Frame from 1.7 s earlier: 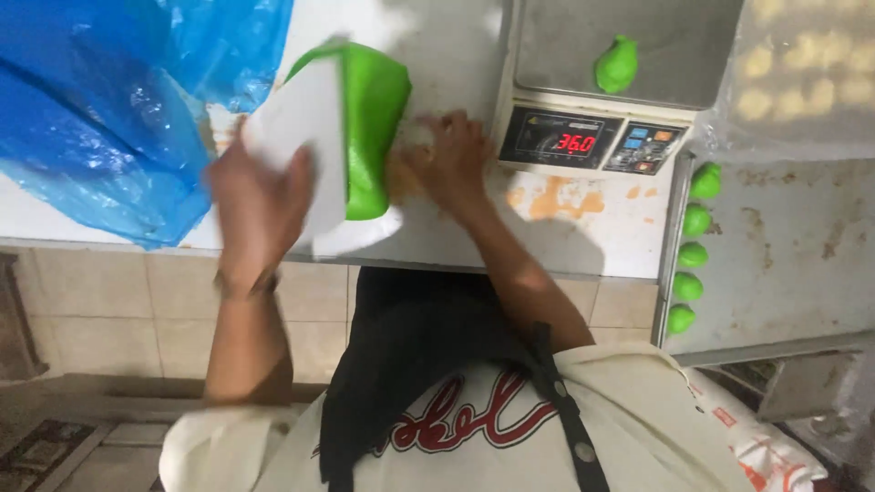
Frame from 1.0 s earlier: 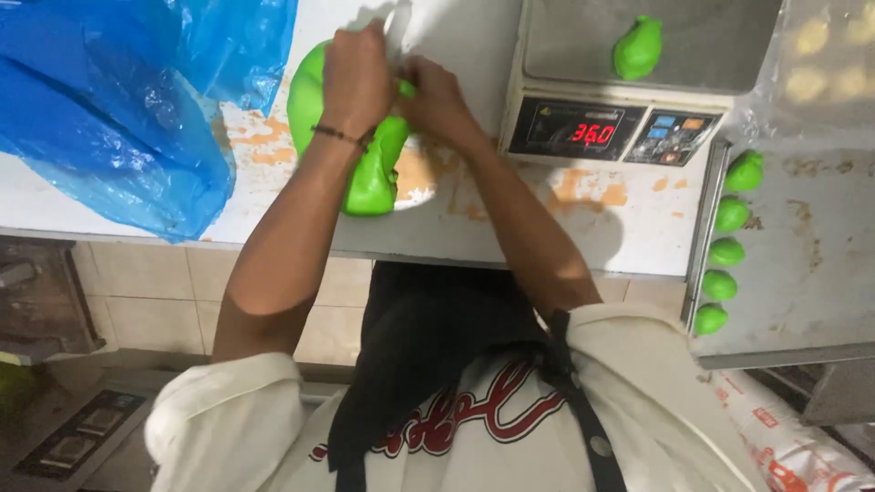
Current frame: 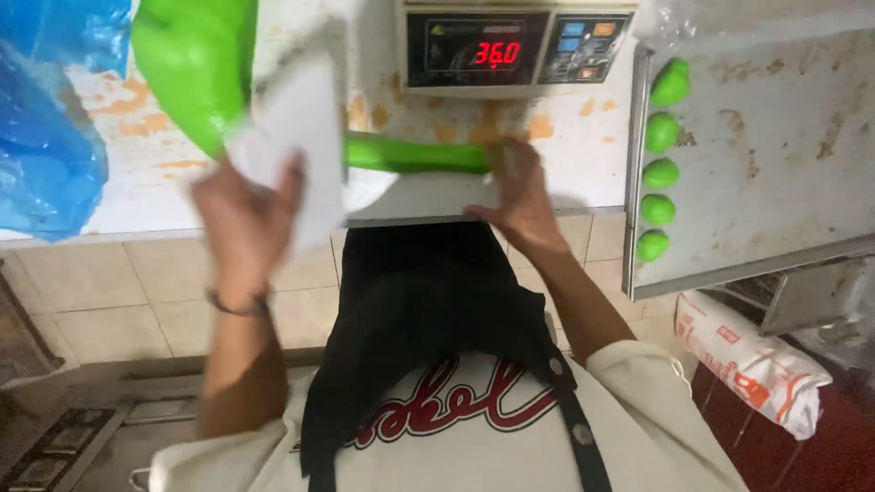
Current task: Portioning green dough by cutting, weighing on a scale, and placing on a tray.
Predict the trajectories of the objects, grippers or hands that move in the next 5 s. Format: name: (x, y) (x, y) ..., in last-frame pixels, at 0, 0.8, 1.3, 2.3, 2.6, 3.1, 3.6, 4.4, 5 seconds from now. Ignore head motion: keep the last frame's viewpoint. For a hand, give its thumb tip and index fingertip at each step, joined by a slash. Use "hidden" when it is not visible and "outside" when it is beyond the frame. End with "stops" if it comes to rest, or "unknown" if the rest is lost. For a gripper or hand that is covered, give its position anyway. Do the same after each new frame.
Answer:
white plastic dough scraper: (294, 150) (451, 170) (451, 195) (443, 187) (411, 175) (406, 173) (422, 186) (440, 166) (447, 203)
small green dough piece: outside outside outside (721, 62) (723, 73) stops
small green dough piece: hidden (489, 173) hidden hidden hidden hidden outside (449, 167) outside
left hand: (299, 165)/(270, 147) (456, 187)/(434, 169) (441, 219)/(439, 215) (430, 211)/(427, 205) (408, 204)/(400, 203) (407, 170)/(378, 160) (415, 217)/(411, 213) (431, 196)/(430, 199) (431, 222)/(435, 229)
right hand: (459, 209)/(485, 143) (499, 185)/(495, 170) unknown

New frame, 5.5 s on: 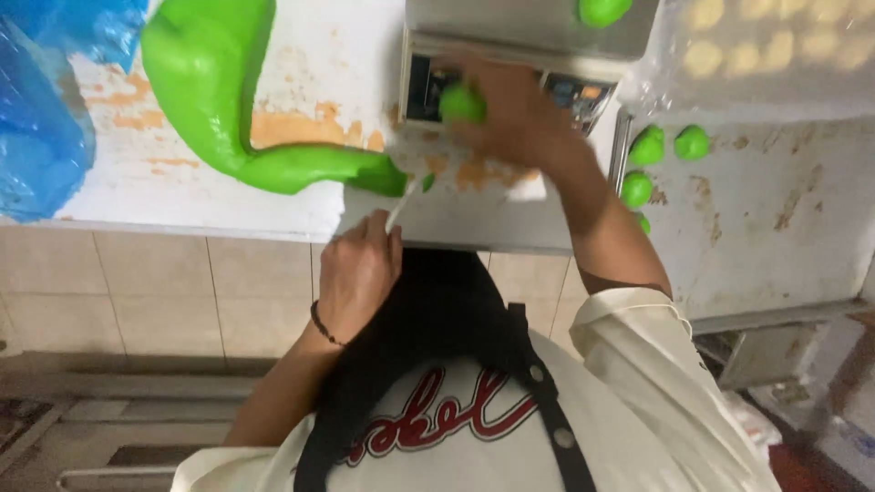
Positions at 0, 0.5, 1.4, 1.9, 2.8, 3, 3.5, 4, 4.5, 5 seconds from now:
white plastic dough scraper: (402, 208) (429, 220) (413, 213) (460, 215) (434, 219) (451, 210) (491, 210) (471, 203) (467, 241) (447, 230)
small green dough piece: (603, 8) (570, 56) (526, 120) (554, 89) (618, 17) hidden hidden hidden hidden hidden
small green dough piece: (462, 104) (484, 66) outside hidden hidden (499, 197) (522, 210) (515, 186) (513, 204) outside
left hand: (392, 230)/(386, 234) (440, 231)/(440, 241) (400, 241)/(393, 245) (466, 230)/(465, 245) (415, 237)/(410, 242) (441, 232)/(431, 235) (493, 225)/(493, 238) (453, 232)/(448, 244) (474, 247)/(472, 259) (429, 255)/(432, 263)
right hand: (441, 129)/(449, 80) (461, 227)/(464, 204) (529, 132)/(528, 85) (474, 222)/(484, 207) unknown

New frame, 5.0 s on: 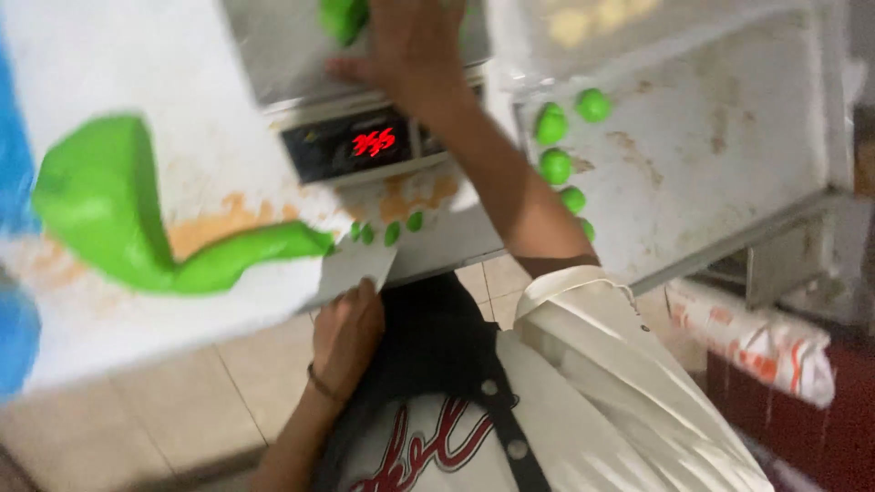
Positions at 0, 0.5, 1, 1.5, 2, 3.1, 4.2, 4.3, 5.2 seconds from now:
white plastic dough scraper: (375, 271) (380, 264) (389, 265) (367, 271) (341, 268) (382, 277) (234, 295) (225, 299) (252, 215)
small green dough piece: hidden (579, 117) (592, 137) (596, 145) stops
small green dough piece: (343, 16) (343, 16) (343, 16) (343, 16) (421, 210) hidden (396, 7) stops
left hand: (365, 299)/(369, 306) (369, 285)/(357, 284) (379, 288)/(367, 290) (358, 297)/(353, 306) (340, 296)/(329, 304) (366, 300)/(368, 310) (235, 320)/(221, 339) (224, 320)/(212, 338) (260, 238)/(247, 246)
right hand: (331, 71)/outside (586, 113)/(583, 111) (584, 146)/(601, 126) (461, 73)/(504, 30) (419, 223)/(400, 184) (377, 81)/(379, 48) (331, 243)/(322, 218) (307, 253)/(304, 213) (286, 243)/(274, 204)

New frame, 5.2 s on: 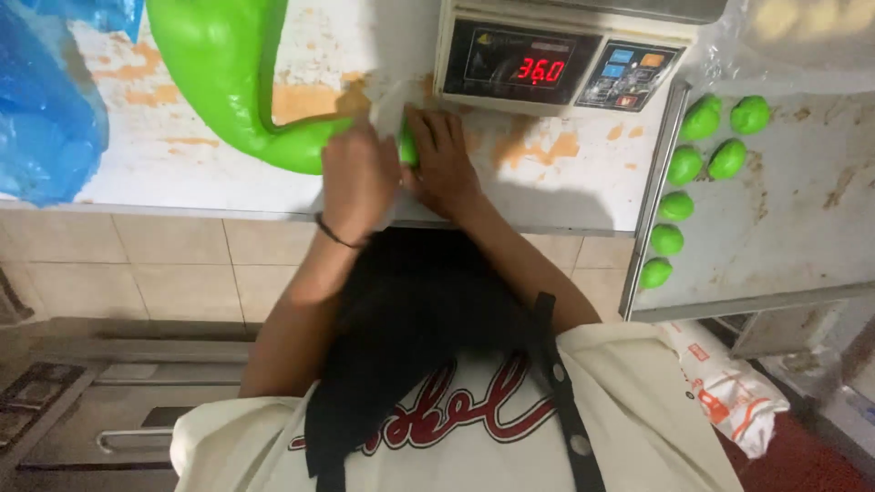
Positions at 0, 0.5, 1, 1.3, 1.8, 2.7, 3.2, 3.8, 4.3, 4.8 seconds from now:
white plastic dough scraper: (387, 123) (398, 203) (387, 209) (414, 220) (518, 193) (455, 197) (459, 189) (410, 217) (320, 225) (364, 177)
small green dough piece: outside outside outside (555, 146) (515, 184) (569, 200) (730, 205) (713, 208) stops
small green dough piece: (407, 145) (453, 169) outside outside outside outside outside outside hidden hidden
left hand: (388, 150)/(370, 153) (396, 229)/(387, 227) (383, 241)/(371, 231) (412, 235)/(397, 226) (504, 214)/(496, 209) (451, 199)/(429, 180) (460, 194)/(434, 175) (409, 219)/(390, 214) (329, 233)/(303, 236) (367, 158)/(338, 153)
right hand: (402, 163)/(409, 119) (459, 192)/(457, 111) outside (555, 163)/(550, 91) (516, 186)/(521, 175) (555, 208)/(578, 200) (713, 199)/(756, 218) (504, 174)/(496, 165) (393, 178)/(393, 138) (406, 179)/(403, 148)

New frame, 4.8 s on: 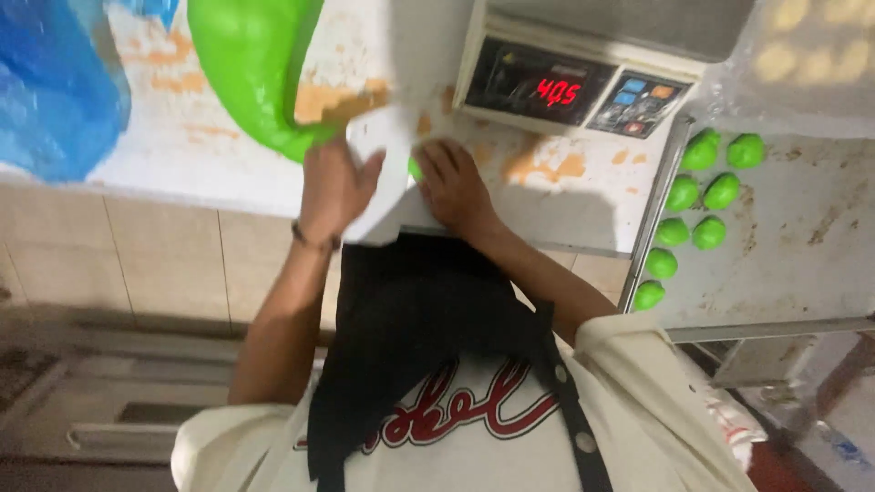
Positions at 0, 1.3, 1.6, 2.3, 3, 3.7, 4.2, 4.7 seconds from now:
white plastic dough scraper: (379, 171) (409, 190) (447, 182) (410, 193) (473, 182) (410, 181) (436, 201) (503, 179)
small green dough piece: hidden (450, 181) (460, 191) hidden hidden outside (609, 19) (516, 171)
small green dough piece: (416, 168) (662, 26) (662, 26) (548, 129) (482, 190) (577, 101) (685, 0) (685, 0)
left hand: (384, 153)/(355, 146) (401, 219)/(391, 216) (433, 207)/(432, 214) (393, 219)/(386, 223) (461, 203)/(457, 218) (398, 211)/(387, 216) (434, 215)/(412, 203) (487, 212)/(477, 215)
right hand: (418, 177)/(419, 146) (439, 216)/(463, 161) (436, 204)/(469, 154) unknown

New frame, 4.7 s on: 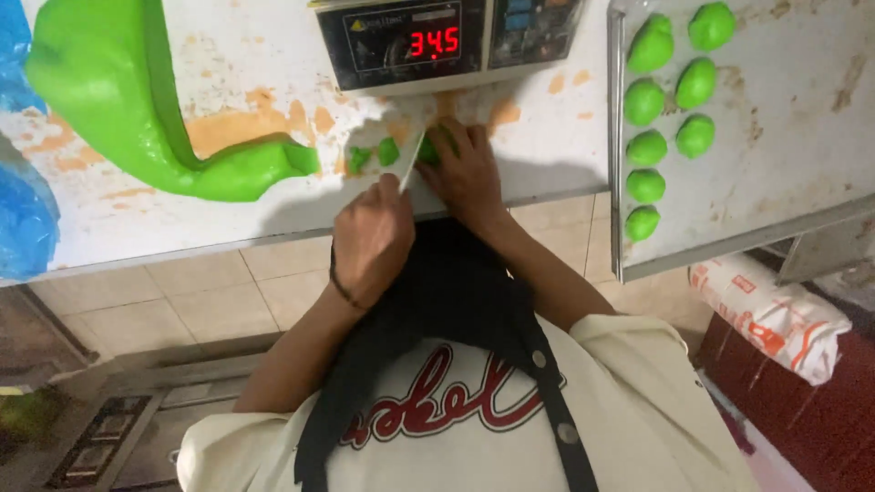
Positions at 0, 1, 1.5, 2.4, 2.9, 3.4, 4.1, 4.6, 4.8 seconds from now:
white plastic dough scraper: (410, 160) (438, 202) (411, 200) (361, 193) (360, 185) (347, 207) (211, 248) (246, 196) (300, 222)
small green dough piece: (435, 144) (597, 185) (634, 184) (688, 183) stops
small green dough piece: outside outside outside (413, 166) (412, 156) (428, 75) outside stops
left hand: (405, 200)/(395, 206) (426, 213)/(409, 206) (397, 218)/(391, 222) (360, 224)/(348, 231) (366, 190)/(345, 184) (337, 244)/(332, 252) (215, 267)/(209, 281) (251, 225)/(244, 227) (280, 186)/(261, 178)
right hand: (419, 168)/(429, 139) (585, 203)/(604, 162) (695, 102)/(765, 91) (407, 177)/(411, 159) (399, 190)/(399, 154) unknown

